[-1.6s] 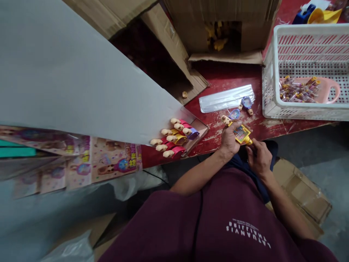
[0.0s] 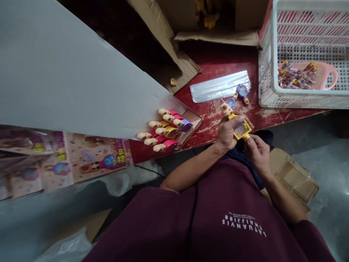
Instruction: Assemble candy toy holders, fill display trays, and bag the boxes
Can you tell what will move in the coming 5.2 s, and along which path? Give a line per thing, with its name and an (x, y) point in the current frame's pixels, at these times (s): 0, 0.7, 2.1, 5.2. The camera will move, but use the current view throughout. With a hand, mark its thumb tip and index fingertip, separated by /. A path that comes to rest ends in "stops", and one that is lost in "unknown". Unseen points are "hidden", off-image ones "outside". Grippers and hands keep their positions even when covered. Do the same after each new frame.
yellow toy candy holder: (240, 127) (233, 131) (169, 146) hidden
left hand: (247, 113)/(242, 116) (244, 128)/(240, 127) (173, 150)/(169, 140) (271, 134)/(275, 137)
right hand: (248, 138)/(244, 140) (234, 145)/(237, 134) (182, 137)/(175, 138) unknown

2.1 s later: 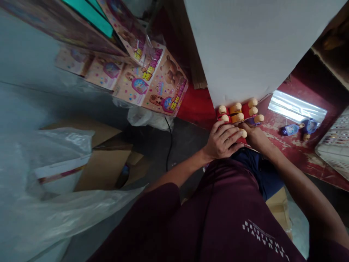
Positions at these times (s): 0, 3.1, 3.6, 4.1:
left hand: (242, 145)/(243, 134) (296, 179)/(299, 184) (296, 180)/(298, 184) (303, 203)/(305, 200)

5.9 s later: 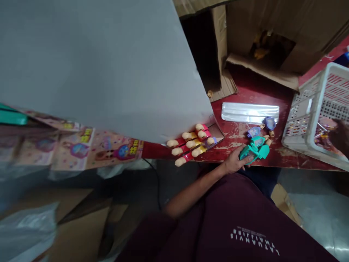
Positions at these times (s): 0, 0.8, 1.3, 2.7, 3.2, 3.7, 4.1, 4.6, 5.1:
green toy candy holder: hidden (267, 188) (262, 187) (252, 187) (238, 151) (233, 151) stops
green toy candy holder: hidden (261, 146) (261, 146) (261, 146) (261, 146) (263, 150) (266, 154) (264, 161) (263, 162)
candy tube with yellow cap: hidden (281, 190) (276, 188) (261, 190) (243, 148) (240, 147) stops
candy tube with yellow cap: hidden hidden hidden hidden hidden (346, 154) (277, 168) (267, 170) (264, 171)
left hand: (255, 158)/(251, 153) (266, 196)/(261, 188) (264, 195)/(258, 187) (248, 189)/(247, 183) (241, 147)/(240, 139) (263, 141)/(262, 140) (273, 145)/(267, 142) (265, 148)/(262, 149) (263, 148)/(261, 152)
right hand: (329, 123)/(328, 123) (278, 195)/(276, 187) (275, 194)/(271, 185) (260, 189)/(260, 191) (325, 134)/(334, 143) (342, 154)/outside (276, 172)/(279, 165) (266, 173)/(274, 169) (261, 174)/(265, 167)

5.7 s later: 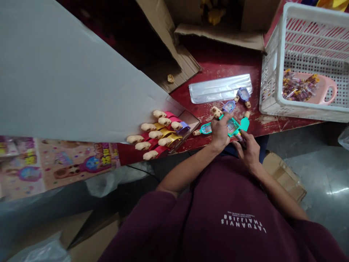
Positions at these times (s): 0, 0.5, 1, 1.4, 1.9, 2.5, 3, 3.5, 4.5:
green toy candy holder: (231, 126) (229, 128) (224, 127) (215, 105) (212, 111) stops
green toy candy holder: (244, 124) (244, 124) (244, 124) (244, 124) (248, 119) (250, 122) (244, 127) (235, 122) (232, 129)
candy tube with yellow cap: (240, 138) (239, 140) (229, 142) (220, 133) (209, 123) stops
candy tube with yellow cap: hidden hidden hidden hidden hidden (256, 139) (250, 140) (243, 133) (240, 141)
left hand: (235, 111)/(231, 118) (234, 113)/(231, 119) (228, 113)/(224, 115) (219, 103)/(213, 100) (253, 126)/(250, 111) (251, 107)/(244, 111) (247, 109)/(239, 114) (239, 107)/(232, 111) (237, 116)/(229, 111)
right hand: (236, 140)/(238, 134) (236, 140)/(236, 140) (241, 133)/(240, 135) (301, 91)/(302, 91) unknown

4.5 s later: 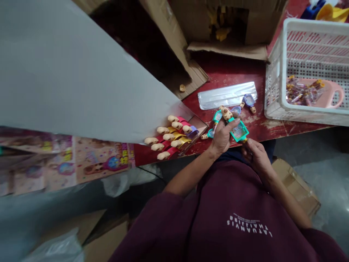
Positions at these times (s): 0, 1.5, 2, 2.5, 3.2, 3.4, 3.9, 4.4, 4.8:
green toy candy holder: (238, 130) (197, 120) (192, 115) (190, 117) (193, 116) (193, 115) (191, 116) (191, 116) (184, 110)
candy tube with yellow cap: (246, 143) (201, 134) hidden hidden hidden hidden hidden hidden hidden
left hand: (243, 119)/(235, 115) (197, 122)/(197, 121) (192, 117)/(189, 115) (188, 117)/(191, 113) (189, 118)/(193, 113) (188, 117)/(193, 113) (187, 117)/(191, 113) (188, 116)/(189, 110) (190, 131)/(190, 130)
right hand: (248, 140)/(244, 149) (197, 139)/(197, 132) (191, 133)/(193, 125) (201, 119)/(199, 119) (203, 119)/(200, 119) (203, 119)/(201, 119) (203, 119)/(201, 119) (204, 121)/(201, 116) (217, 110)/(221, 108)

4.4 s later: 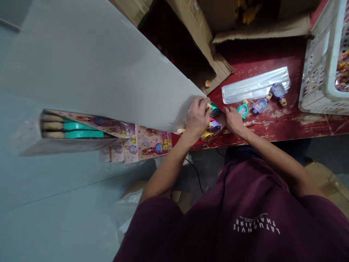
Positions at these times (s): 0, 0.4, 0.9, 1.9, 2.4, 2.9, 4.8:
green toy candy holder: (232, 128) (232, 128) (232, 128) (232, 128) (233, 126) hidden (214, 114)
green toy candy holder: (243, 111) (239, 109) (230, 110) (203, 111) stops
green toy candy holder: (213, 109) (205, 104) stops
printed display box with white-backed lid: (153, 93) (153, 93) (153, 93) (153, 93) (153, 93) (153, 93) (167, 102)
left hand: (210, 109)/(211, 104) (211, 124)/(212, 124) (208, 126)/(205, 112) (206, 125)/(202, 110) (209, 119)/(208, 104) (204, 121)/(206, 106) (166, 127)/(154, 104)
right hand: (225, 114)/(223, 109) (239, 102)/(244, 101) unknown

